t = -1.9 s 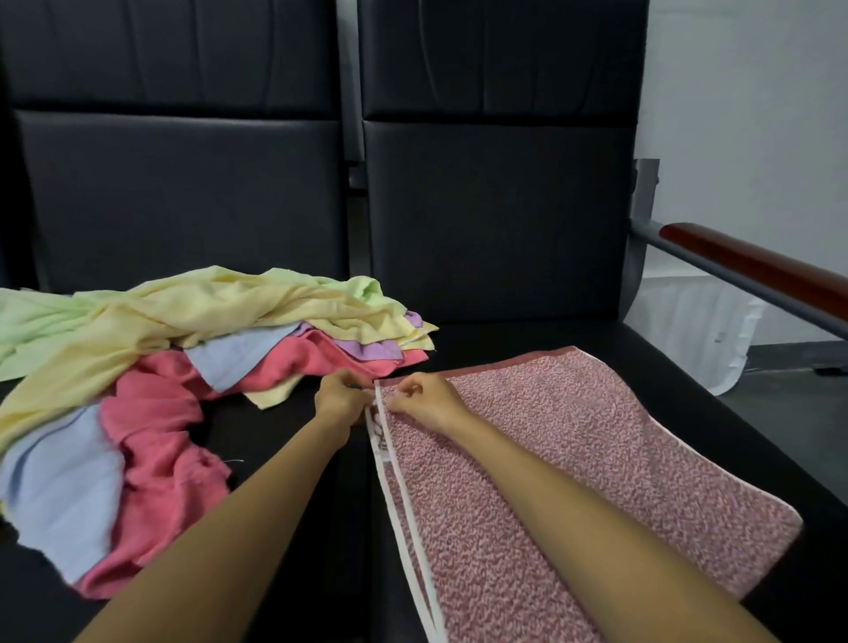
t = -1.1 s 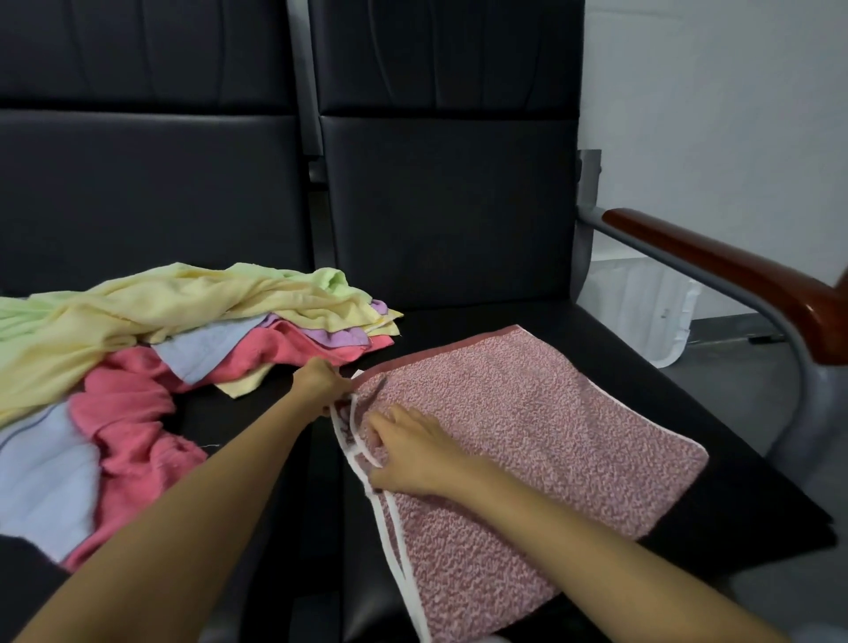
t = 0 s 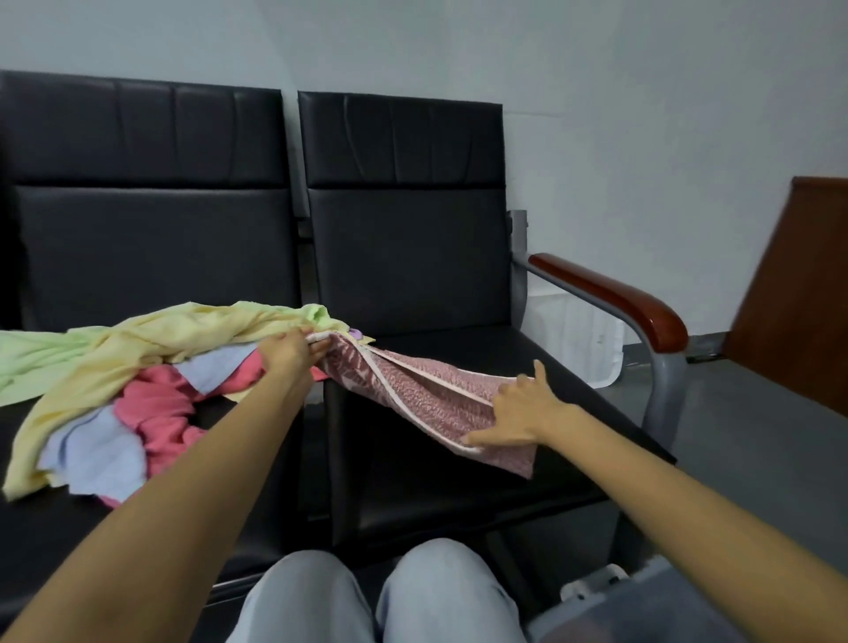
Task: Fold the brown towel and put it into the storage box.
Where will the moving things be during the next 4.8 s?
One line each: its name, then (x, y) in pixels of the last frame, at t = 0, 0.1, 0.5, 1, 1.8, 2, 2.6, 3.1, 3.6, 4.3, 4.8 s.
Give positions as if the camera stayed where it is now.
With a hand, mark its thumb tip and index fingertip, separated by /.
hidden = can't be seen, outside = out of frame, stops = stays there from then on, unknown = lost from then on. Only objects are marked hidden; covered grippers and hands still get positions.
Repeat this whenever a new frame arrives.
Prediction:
reddish-brown leaf-patterned towel: (431, 400) (425, 395) (419, 334) (434, 359) (436, 409) (437, 465) (437, 412) (429, 418) (399, 423) (448, 424) (460, 443)
right hand: (466, 434)/(513, 422) (474, 411)/(535, 405) (559, 225)/(565, 237) (584, 205)/(580, 209) (585, 363)/(584, 365) (557, 417)/(564, 412) (523, 380)/(525, 377) (434, 383)/(441, 360) (412, 366)/(403, 370) (479, 382)/(480, 403) (487, 431)/(488, 394)

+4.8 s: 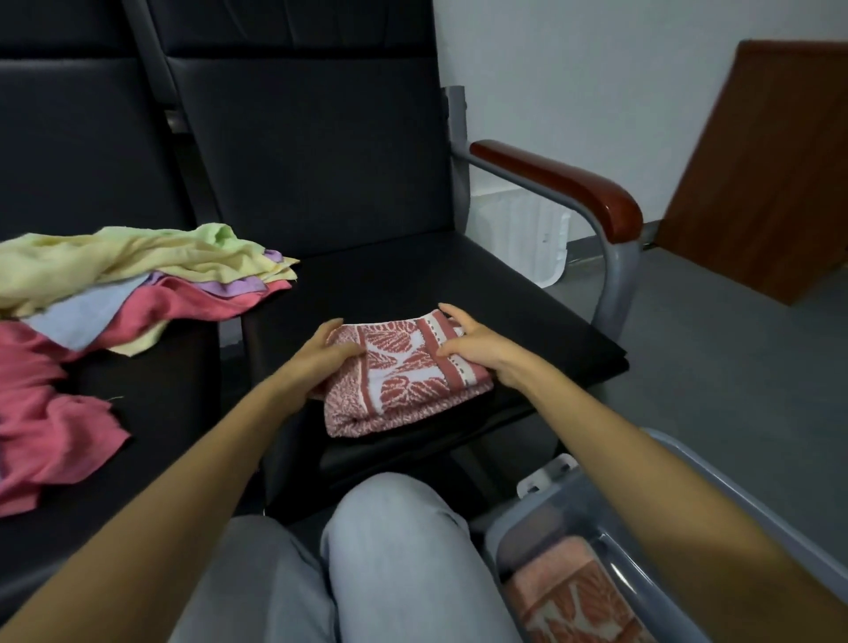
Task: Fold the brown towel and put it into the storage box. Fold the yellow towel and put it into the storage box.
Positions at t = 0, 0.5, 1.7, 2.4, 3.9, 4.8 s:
reddish-brown leaf-patterned towel: (404, 374) (735, 541) outside outside hidden hidden
yellow towel: (80, 262) (80, 262) (80, 262) (80, 262) (80, 262) (49, 421)
left hand: (364, 342)/(348, 318) (608, 439)/(632, 422) outside (650, 464)/(645, 451) outside (138, 367)/(119, 337)
right hand: (437, 351)/(435, 310) (715, 490)/(696, 473) outside (680, 514)/(690, 469) (113, 361)/(87, 354) (207, 353)/(203, 351)

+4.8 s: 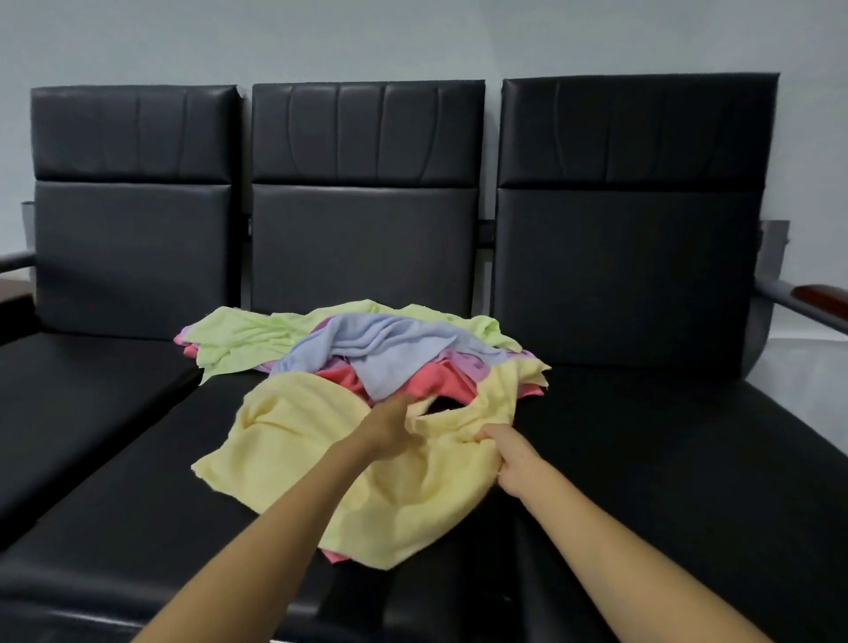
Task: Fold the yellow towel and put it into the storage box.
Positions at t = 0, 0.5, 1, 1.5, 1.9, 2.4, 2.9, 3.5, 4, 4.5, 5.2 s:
yellow towel: (371, 471) (415, 474) (519, 559) (543, 548) (610, 570) (593, 574) (600, 572) (602, 565) (600, 508) (564, 429) (598, 363)
left hand: (422, 438)/(412, 404) (502, 434)/(501, 457) (660, 552)/(638, 567) (577, 436)/(578, 447) (638, 471)/(639, 482) (615, 487)/(591, 449) (595, 456)/(604, 460) (590, 446)/(599, 441) (531, 328)/(543, 327) (461, 256)/(482, 258) (442, 207)/(468, 199)
right hand: (471, 444)/(465, 439) (591, 451)/(594, 450) (716, 464)/(706, 451) (715, 439)/(711, 452) (716, 490)/(734, 492) (630, 458)/(646, 450) (645, 457)/(637, 462) (625, 459)/(634, 456) (697, 427)/(715, 424) (793, 354)/(791, 356) outside

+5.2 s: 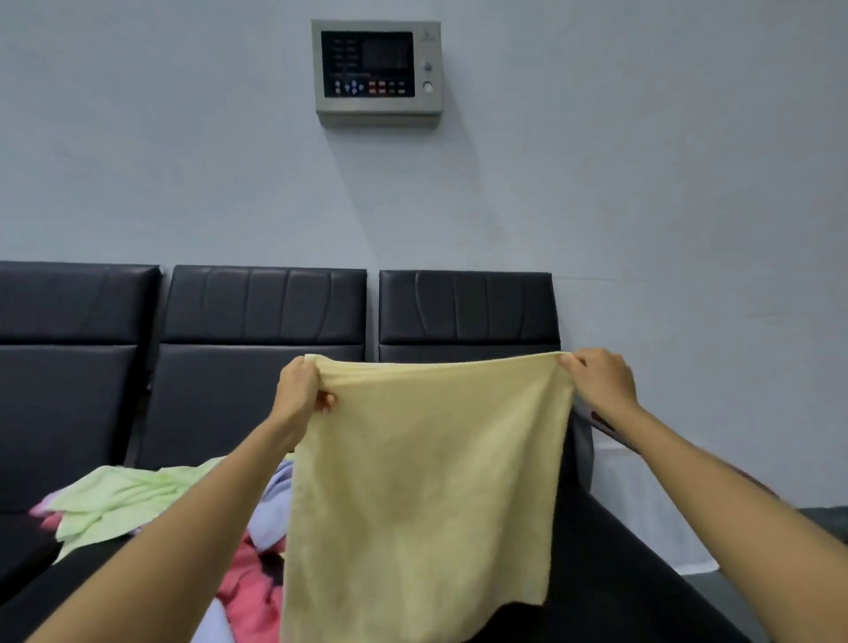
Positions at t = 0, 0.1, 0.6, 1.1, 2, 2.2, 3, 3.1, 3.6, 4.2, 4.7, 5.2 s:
yellow towel: (424, 484) (447, 471) (461, 481) (477, 472) outside (509, 615) (494, 619) (492, 614) (481, 617) (505, 625) (485, 632) (541, 640)
left hand: (309, 379)/(326, 374) (316, 367)/(326, 359) (323, 321)/(328, 345) (374, 348)/(379, 347) (410, 566)/(403, 573) (412, 562)/(404, 565) (428, 554)/(401, 553) (424, 549)/(412, 547) (410, 569)/(404, 558) (400, 574)/(382, 566) (466, 489)/(460, 487) (492, 548)/(488, 529)
right hand: (568, 354)/(576, 383) (578, 328)/(577, 352) (627, 333)/(627, 357) (620, 338)/(618, 360) (667, 589)/(688, 617) (639, 537)/(652, 557) (606, 560)/(600, 540) (598, 558)/(590, 533) (472, 561)/(470, 537) (487, 578)/(489, 552) (483, 547)/(485, 530) (555, 587)/(554, 575)

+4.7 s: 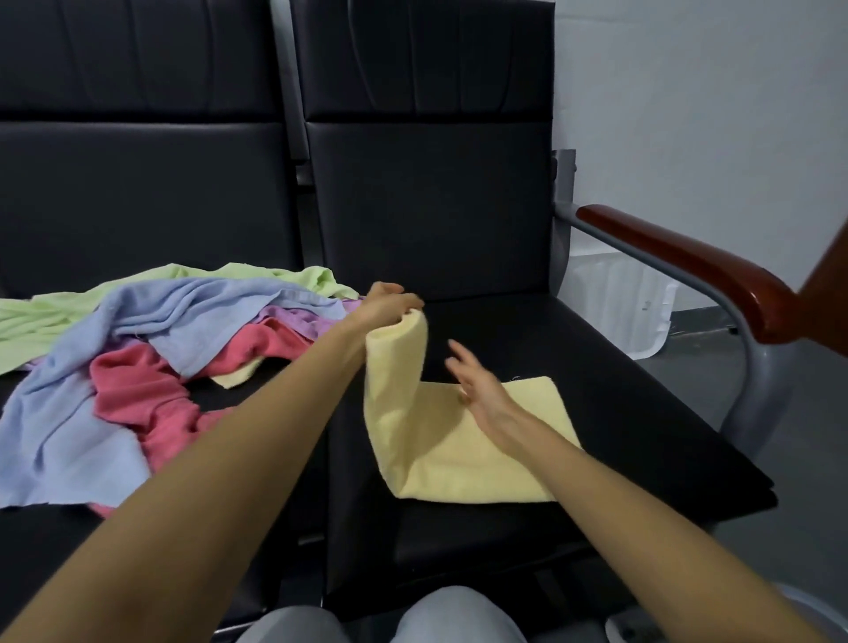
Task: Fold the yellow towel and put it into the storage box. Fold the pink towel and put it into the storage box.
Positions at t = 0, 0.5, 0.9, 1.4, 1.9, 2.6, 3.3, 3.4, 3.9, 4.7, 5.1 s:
yellow towel: (444, 437) (507, 439) (529, 445) (527, 449) (788, 616) outside outside outside outside outside hidden
pink towel: (143, 398) (143, 398) (143, 398) (143, 398) (143, 398) (143, 398) (143, 398) (143, 398) (143, 398) (143, 398) (131, 416)
left hand: (423, 299)/(417, 299) (454, 360)/(450, 341) (505, 406)/(507, 393) (457, 412)/(436, 399) (617, 448)/(623, 427) outside outside outside outside (470, 391)/(479, 397) (233, 439)/(194, 413)
right hand: (444, 360)/(446, 342) (521, 392)/(520, 380) (550, 400)/(553, 418) (562, 416)/(599, 402) (748, 526)/(739, 522) outside outside outside outside (520, 433)/(502, 418) (255, 437)/(231, 433)

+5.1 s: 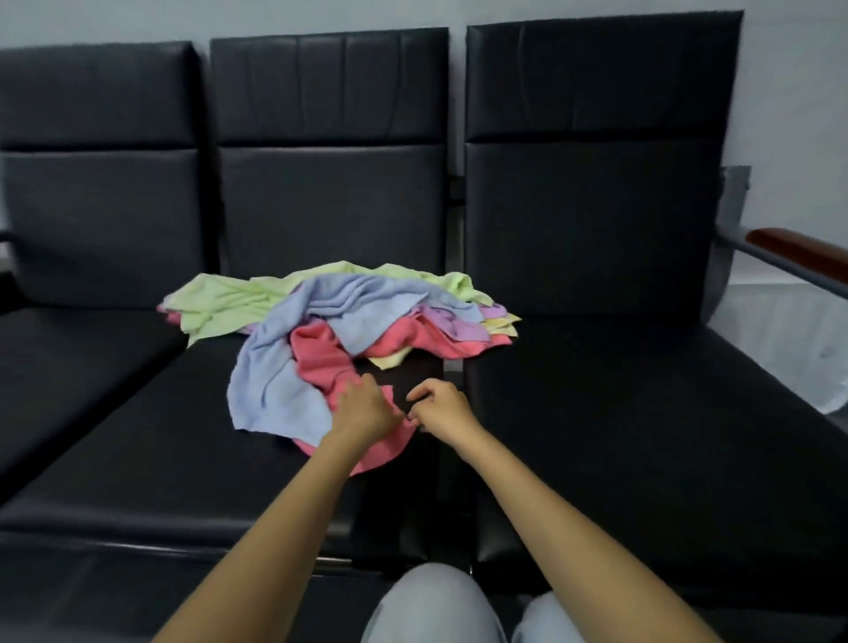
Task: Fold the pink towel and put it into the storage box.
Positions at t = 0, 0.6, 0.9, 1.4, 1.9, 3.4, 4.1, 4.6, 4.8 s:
pink towel: (338, 378) (363, 447) (359, 448) (419, 446) (488, 395) (593, 388) (631, 389) (697, 379) (690, 384)
left hand: (398, 412)/(367, 385) (376, 413)/(379, 419) (374, 410)/(376, 402) (440, 380)/(416, 401) (501, 321)/(512, 296) (533, 327)/(540, 330) (599, 294)/(587, 304) (672, 338)/(647, 344) (659, 320)/(650, 367)
right hand: (419, 414)/(403, 406) (398, 376)/(392, 380) (412, 372)/(402, 386) (475, 338)/(463, 332) (572, 315)/(562, 314) (612, 353)/(609, 317) (656, 334)/(655, 292) (775, 272)/(752, 270) (784, 283)/(765, 283)

